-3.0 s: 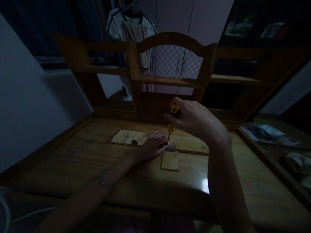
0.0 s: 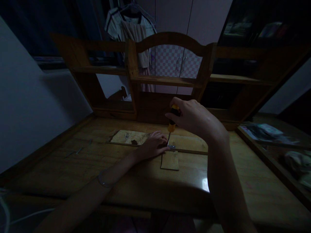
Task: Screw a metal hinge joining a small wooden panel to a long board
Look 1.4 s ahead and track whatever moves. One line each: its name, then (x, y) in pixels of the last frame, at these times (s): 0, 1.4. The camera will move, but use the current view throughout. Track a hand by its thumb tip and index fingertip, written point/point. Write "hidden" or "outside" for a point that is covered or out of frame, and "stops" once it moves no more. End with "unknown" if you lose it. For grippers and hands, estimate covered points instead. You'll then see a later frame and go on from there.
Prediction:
yellow and black screwdriver: (172, 124) (188, 115)
right hand: (169, 114)/(172, 108) (190, 100)/(192, 93)

